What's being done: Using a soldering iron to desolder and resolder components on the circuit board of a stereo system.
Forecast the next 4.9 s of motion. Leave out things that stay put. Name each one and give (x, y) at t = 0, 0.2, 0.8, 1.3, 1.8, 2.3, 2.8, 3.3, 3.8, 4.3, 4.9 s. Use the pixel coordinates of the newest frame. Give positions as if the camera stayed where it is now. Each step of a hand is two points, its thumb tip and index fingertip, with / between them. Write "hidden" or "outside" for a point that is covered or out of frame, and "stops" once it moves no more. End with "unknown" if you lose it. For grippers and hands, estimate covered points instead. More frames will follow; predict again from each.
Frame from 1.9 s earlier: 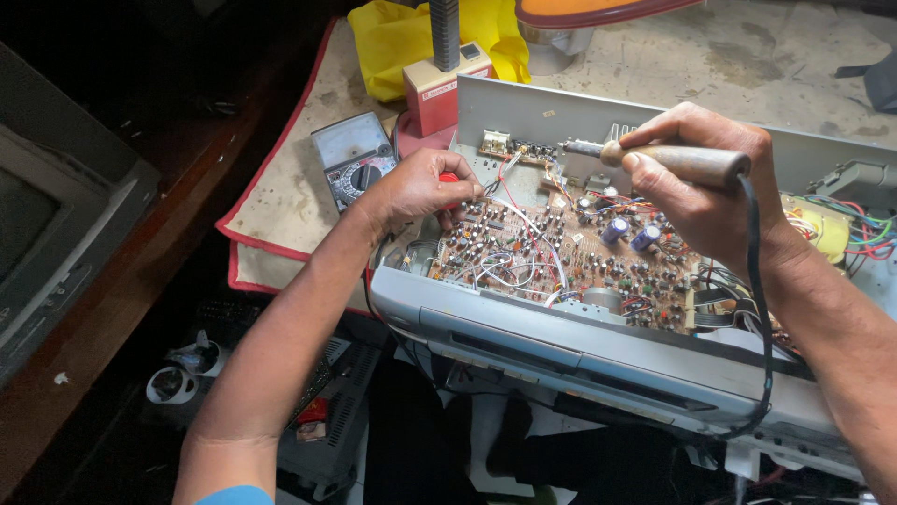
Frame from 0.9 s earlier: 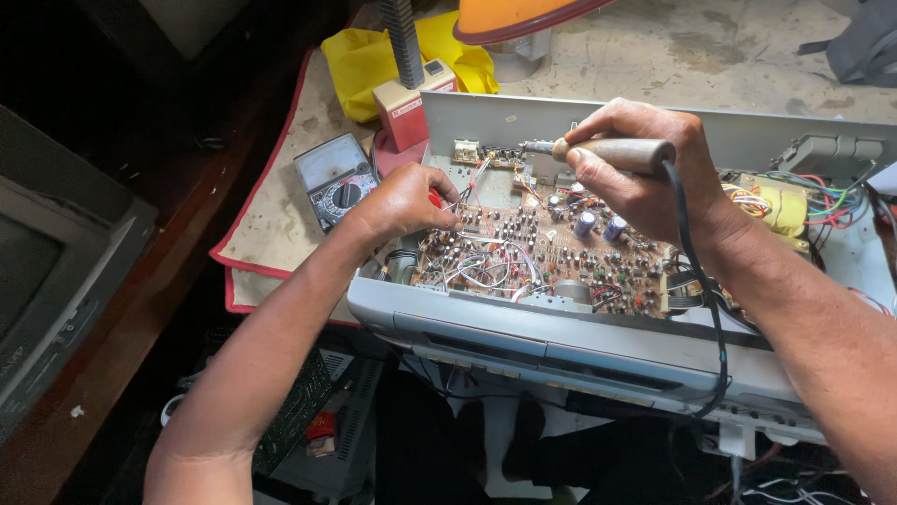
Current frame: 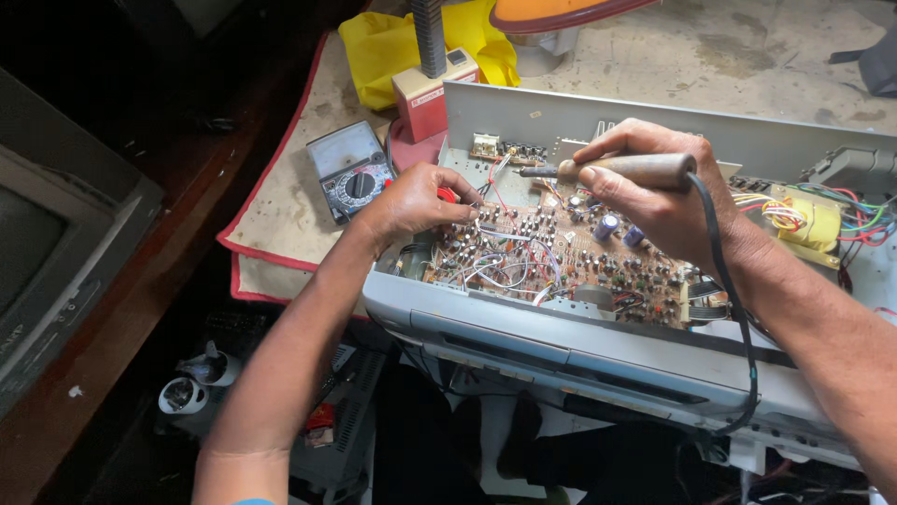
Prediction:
soldering iron with wooden handle: (617, 170) (616, 171) (609, 177) (588, 189) (577, 189) (575, 190) (570, 190) stops
left hand: (479, 215)/(481, 209) (479, 214)/(482, 210) (475, 213)/(484, 209) (471, 205)/(461, 212) (470, 207)/(466, 207) stops
right hand: (589, 176)/(578, 165) (589, 178)/(577, 167) (583, 183)/(570, 173) (564, 197)/(555, 184) (553, 195)/(548, 181) (550, 196)/(546, 178) (548, 197)/(545, 184) (544, 194)/(544, 179) (540, 194)/(540, 179) stops

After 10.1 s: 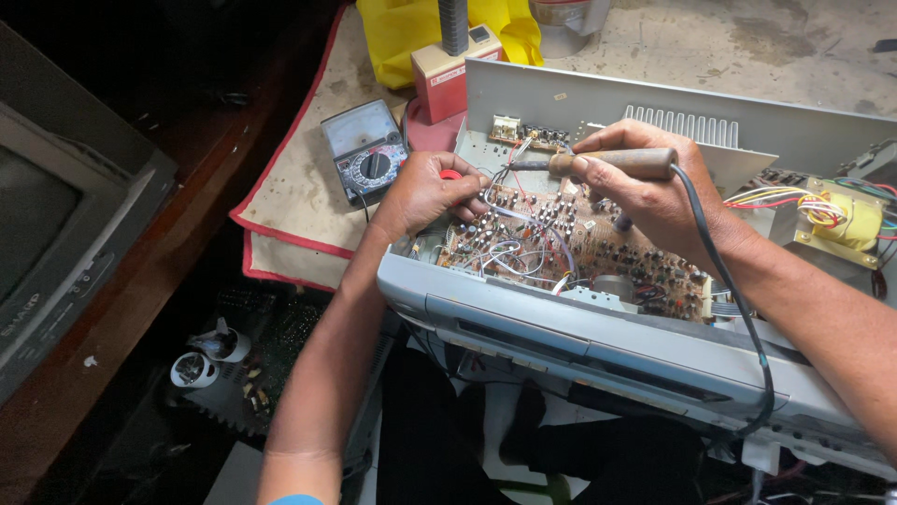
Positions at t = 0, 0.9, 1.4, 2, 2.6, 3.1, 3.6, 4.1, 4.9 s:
soldering iron with wooden handle: (604, 164) (612, 154) (617, 133) (603, 154) (610, 145) (604, 145) (603, 150) stops
red spool of solder wire: (450, 180) (436, 166) (476, 184) (508, 183) (496, 183) (449, 169) (463, 176) (468, 175) (463, 181)
left hand: (488, 186)/(487, 183) (471, 169)/(469, 161) (512, 197)/(516, 185) (544, 191)/(545, 187) (526, 196)/(543, 179) (483, 179)/(481, 178) (492, 184)/(490, 180) stops
right hand: (579, 163)/(578, 152) (584, 153)/(580, 134) (575, 164)/(576, 114) (562, 186)/(569, 140) (577, 174)/(581, 132) (576, 178)/(573, 137) (579, 182)/(571, 140) stops

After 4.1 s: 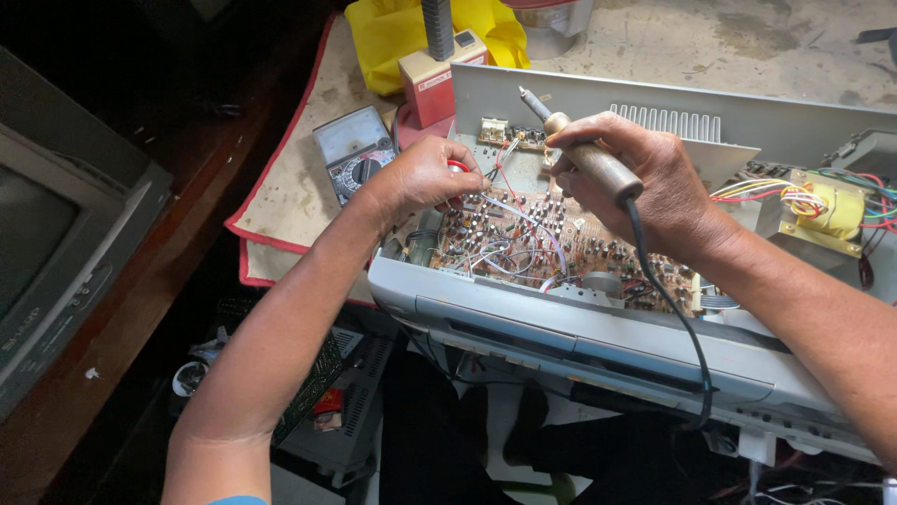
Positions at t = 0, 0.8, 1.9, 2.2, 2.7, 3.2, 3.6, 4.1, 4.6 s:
soldering iron with wooden handle: (582, 150) (579, 151) (593, 143) (594, 149) stops
red spool of solder wire: (457, 177) (453, 183) (449, 186) stops
right hand: (564, 181)/(551, 141) (567, 178)/(552, 142) (558, 164)/(552, 133) (562, 158)/(556, 129) (559, 158)/(554, 136) (563, 155)/(558, 133) (570, 157)/(557, 142) stops

